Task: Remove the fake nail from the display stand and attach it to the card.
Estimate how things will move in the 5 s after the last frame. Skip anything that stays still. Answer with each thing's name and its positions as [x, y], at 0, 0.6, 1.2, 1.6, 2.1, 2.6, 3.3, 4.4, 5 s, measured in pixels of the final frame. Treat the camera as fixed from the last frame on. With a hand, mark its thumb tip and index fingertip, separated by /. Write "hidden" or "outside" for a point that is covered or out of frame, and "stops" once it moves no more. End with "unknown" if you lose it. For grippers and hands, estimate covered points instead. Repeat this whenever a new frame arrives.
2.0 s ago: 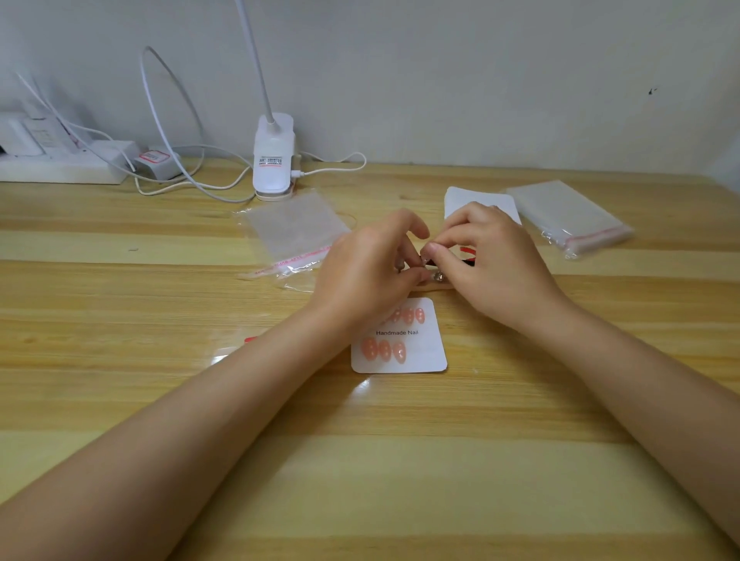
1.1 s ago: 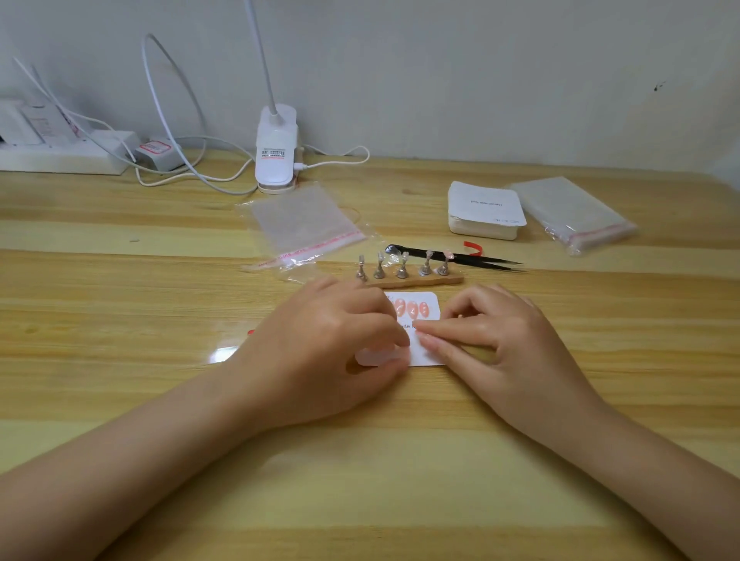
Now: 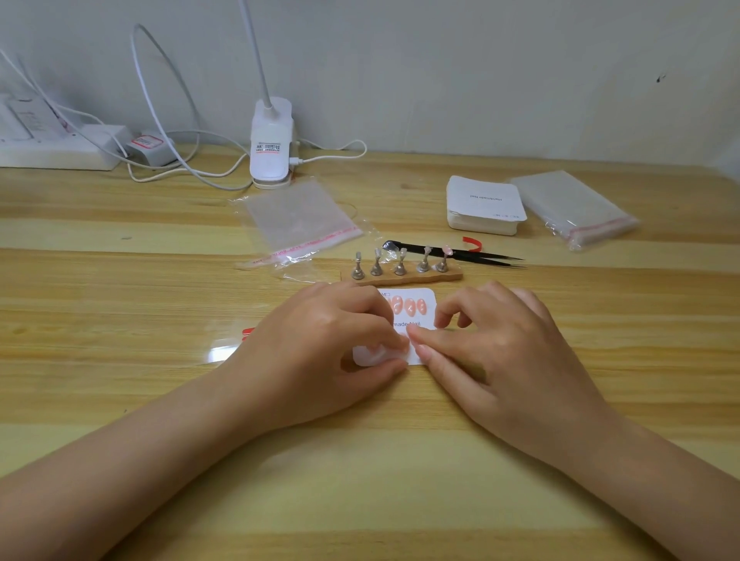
pink fake nail: [446, 251] [446, 251] [446, 251] [449, 252] [448, 250] [460, 244] [432, 330] [428, 343] [435, 340]
left hand: [407, 359]/[399, 353] [405, 360]/[396, 351] [448, 268]/[446, 201] [459, 257]/[462, 211] [449, 253]/[456, 218] [447, 252]/[454, 214] [395, 358]/[401, 346] [392, 361]/[403, 345] [371, 313]/[380, 302]
right hand: [423, 339]/[408, 338] [432, 347]/[406, 334] [452, 248]/[441, 227] [452, 254]/[439, 237] [455, 250]/[444, 243] [456, 236]/[448, 246] [436, 336]/[427, 331] [435, 340]/[429, 345] [427, 355]/[428, 344]

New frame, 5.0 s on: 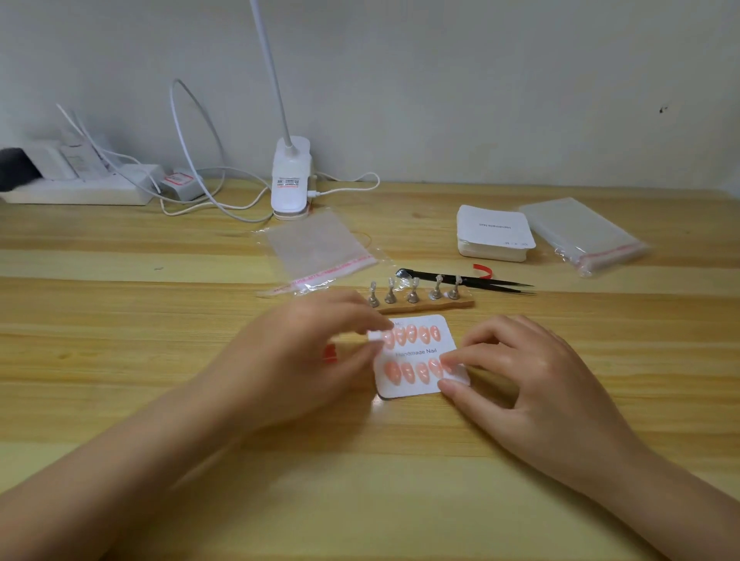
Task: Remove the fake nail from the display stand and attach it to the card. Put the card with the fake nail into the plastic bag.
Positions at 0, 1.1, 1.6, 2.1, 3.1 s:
left hand: [385, 341]/[394, 330] [307, 236]/[310, 243] [301, 231]/[308, 240] [358, 268]/[335, 229] [371, 277]/[367, 281]
right hand: [439, 382]/[441, 371] [336, 261]/[318, 240] [322, 246]/[320, 252] [314, 250]/[346, 258] [348, 214]/[353, 219]

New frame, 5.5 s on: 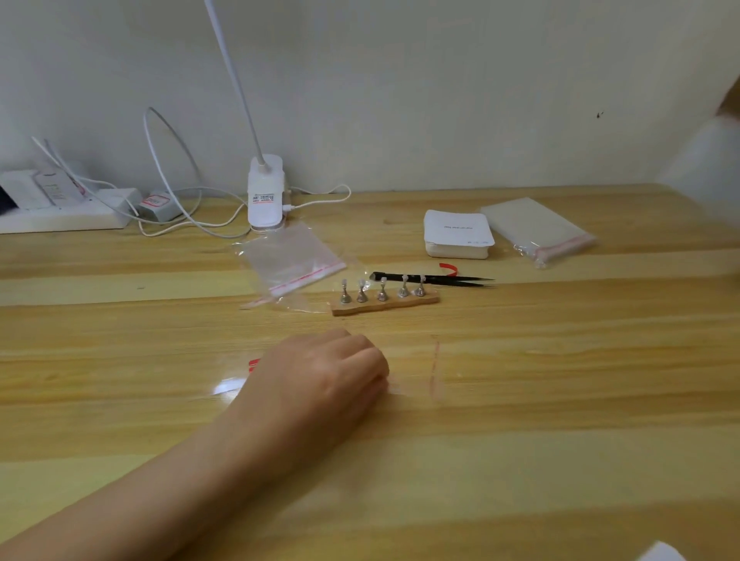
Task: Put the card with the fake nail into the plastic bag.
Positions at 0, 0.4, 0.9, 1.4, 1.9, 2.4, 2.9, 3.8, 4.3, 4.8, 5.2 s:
white nail display card: hidden hidden hidden hidden [460, 378] [447, 371] [446, 372] [423, 324] [432, 363] [432, 364] [408, 384]
clear self-seal plastic bag: hidden hidden hidden hidden [378, 316] [402, 342] [424, 373] [428, 343] [428, 386] [429, 393] [405, 380]
pink fake nail: hidden hidden hidden hidden hidden hidden hidden hidden [415, 376] [406, 368] [384, 394]

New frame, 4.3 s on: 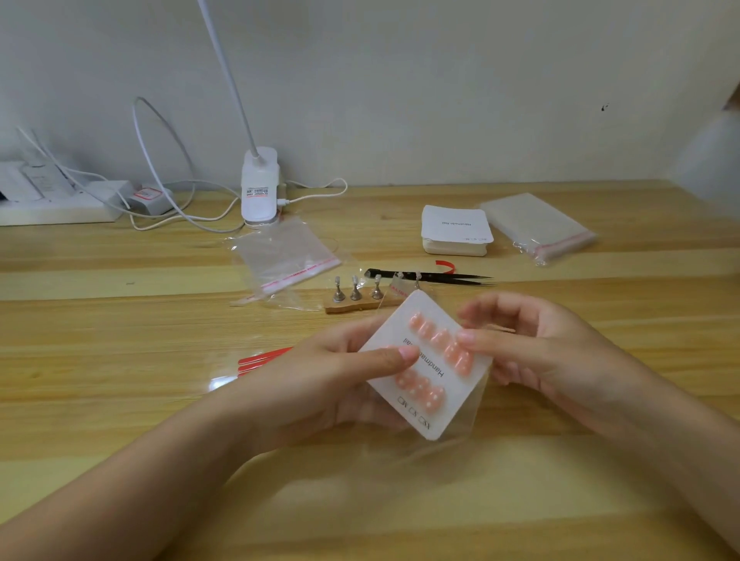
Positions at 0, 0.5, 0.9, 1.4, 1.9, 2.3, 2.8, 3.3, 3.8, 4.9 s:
white nail display card: [425, 364] [425, 365] [396, 387] [420, 323] [421, 322] [405, 378] [409, 409] [418, 423] [415, 435] [408, 376]
clear self-seal plastic bag: [420, 390] [420, 396] [396, 383] [419, 318] [421, 316] [405, 370] [406, 398] [414, 410] [412, 421] [403, 358]
pink fake nail: [407, 378] [398, 370] [371, 397] [399, 325] [398, 324] [384, 394] [388, 426] [401, 443] [394, 451] [394, 399]
pink fake nail: hidden hidden [359, 391] [388, 317] [388, 315] [370, 390] [373, 422] [386, 439] [380, 446] [380, 401]
thin adhesive liner strip: hidden hidden hidden hidden hidden hidden hidden [388, 326] [401, 322] [605, 213]
left hand: [419, 358]/[452, 337] [419, 332]/[452, 338] [388, 293]/[431, 324] [371, 284]/[414, 304] [398, 341]/[419, 356] [388, 303]/[404, 311] [382, 325]/[403, 325] [387, 335]/[417, 324] [390, 341]/[418, 337] [356, 309]/[378, 306]
right hand: [468, 346]/[450, 320] [444, 321]/[435, 316] [418, 290]/[386, 325] [433, 284]/[423, 279] [438, 275]/[441, 273] [414, 326]/[402, 321] [383, 308]/[380, 297] [378, 321]/[375, 328] [386, 307]/[389, 319] [564, 202]/[557, 201]

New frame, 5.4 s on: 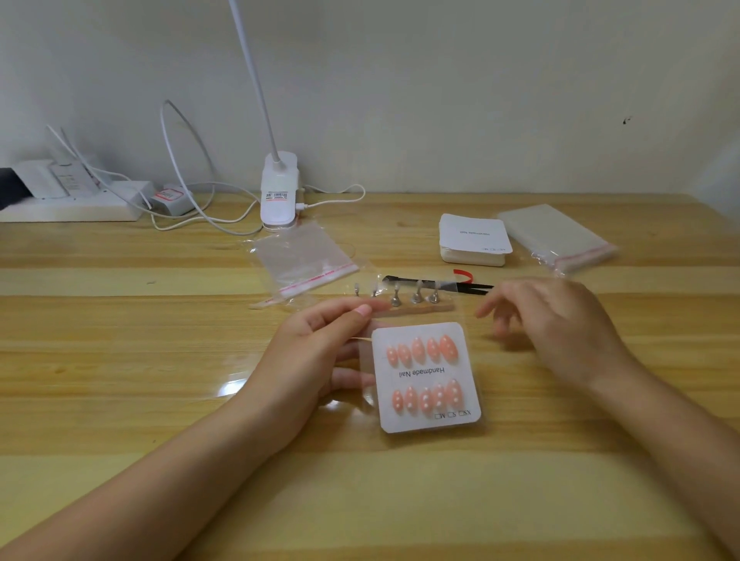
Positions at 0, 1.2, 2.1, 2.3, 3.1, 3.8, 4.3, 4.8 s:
white nail display card: [424, 376] [422, 368] [423, 367] [425, 371] [383, 346] [416, 324] [532, 304] [483, 362]
clear self-seal plastic bag: [420, 361] [421, 356] [421, 355] [423, 357] [380, 348] [399, 341] [356, 313] [388, 376]
pink fake nail: [412, 399] [405, 390] [406, 388] [411, 394] hidden hidden [504, 294] [452, 352]
pink fake nail: [398, 401] [390, 389] [392, 388] [399, 393] hidden hidden [501, 280] [442, 343]
left hand: [372, 310]/[397, 311] [388, 331]/[401, 315] [386, 324]/[403, 298] [397, 328]/[413, 298] [412, 400]/[438, 312] [411, 383]/[444, 310] [370, 388]/[383, 279] [386, 435]/[414, 317]
right hand: [500, 282]/[471, 319] [452, 320]/[435, 314] [456, 286]/[476, 232] [449, 285]/[426, 274] [447, 290]/[417, 306] [471, 280]/[446, 275] [562, 281]/[561, 290] [505, 352]/[488, 369]

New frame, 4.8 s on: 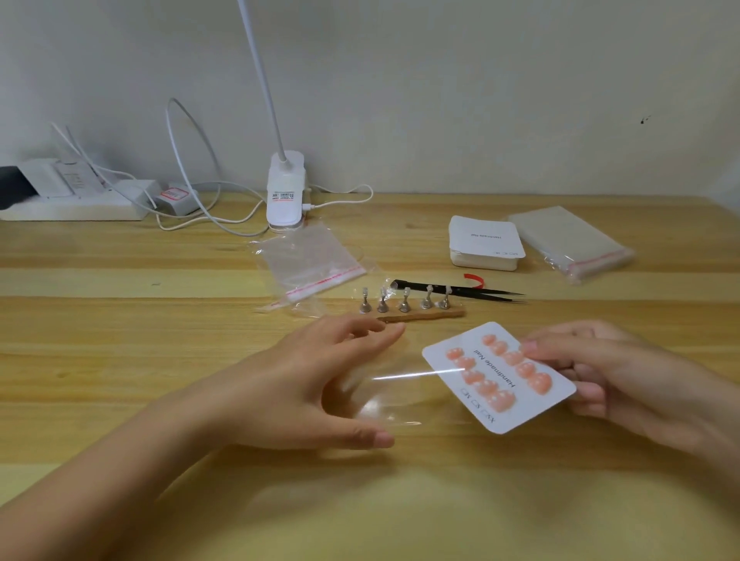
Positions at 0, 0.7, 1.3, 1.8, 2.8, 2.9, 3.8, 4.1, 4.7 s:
white nail display card: [498, 375] [470, 355] [422, 380] [400, 365] [390, 361] [400, 361] [419, 377] [418, 377] [410, 371]
clear self-seal plastic bag: [399, 387] [406, 393] [408, 388] [400, 368] [392, 359] [403, 361] [420, 379] [419, 381] [411, 376]
pink fake nail: [465, 363] [440, 345] hidden hidden hidden hidden hidden hidden hidden
pink fake nail: [454, 354] [437, 337] hidden hidden hidden hidden hidden hidden hidden
left hand: [396, 451]/[425, 326] [424, 442]/[454, 340] [434, 475]/[451, 339] [423, 393]/[438, 304] [374, 291]/[416, 290] [384, 313]/[410, 297] [378, 339]/[401, 327] [364, 334]/[384, 357] [401, 343]/[369, 354]
right hand: [522, 365]/[503, 381] [492, 350]/[480, 356] [458, 378]/[438, 376] [419, 356]/[393, 359] [433, 322]/[420, 311] [437, 320]/[429, 310] [465, 333]/[448, 329] [462, 337]/[463, 357] [469, 321]/[465, 345]

